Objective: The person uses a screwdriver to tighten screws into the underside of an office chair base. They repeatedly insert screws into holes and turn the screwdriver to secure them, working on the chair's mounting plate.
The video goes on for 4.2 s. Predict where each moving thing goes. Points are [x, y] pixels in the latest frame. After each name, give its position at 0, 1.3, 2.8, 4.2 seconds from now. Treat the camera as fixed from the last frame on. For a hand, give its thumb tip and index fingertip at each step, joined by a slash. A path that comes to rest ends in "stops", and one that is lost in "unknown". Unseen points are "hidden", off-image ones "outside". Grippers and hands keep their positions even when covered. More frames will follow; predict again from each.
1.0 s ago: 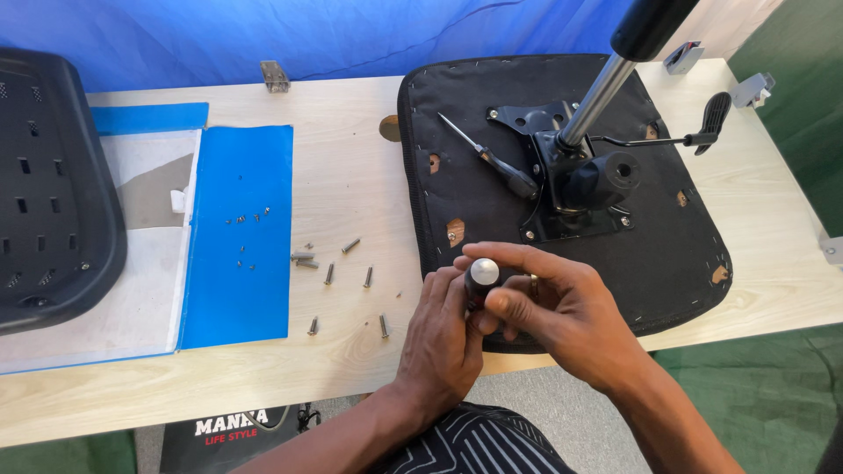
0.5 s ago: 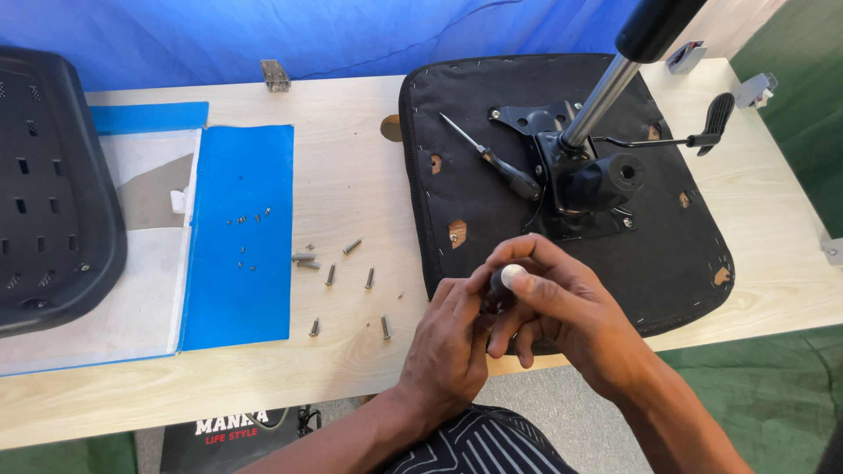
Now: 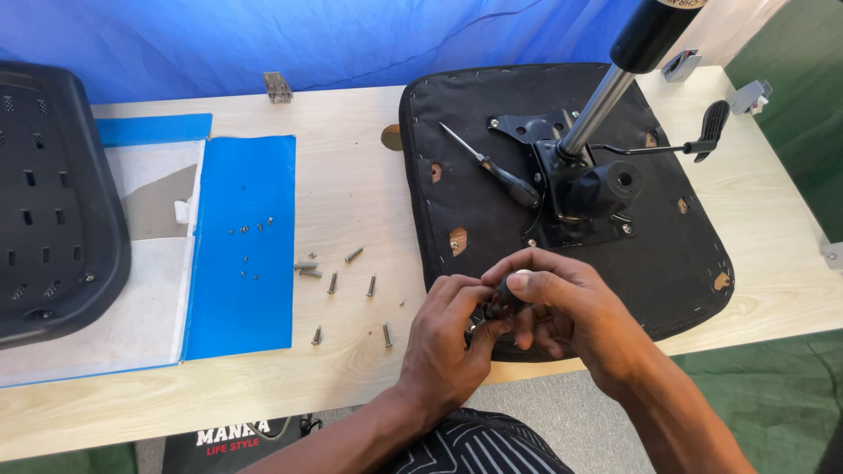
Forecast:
left hand: [501, 321]/[494, 298] [523, 314]/[516, 280] [520, 322]/[510, 271] [503, 321]/[497, 273]
right hand: [518, 274]/[492, 282] [525, 270]/[475, 281] [524, 276]/[476, 279] [502, 314]/[491, 287]

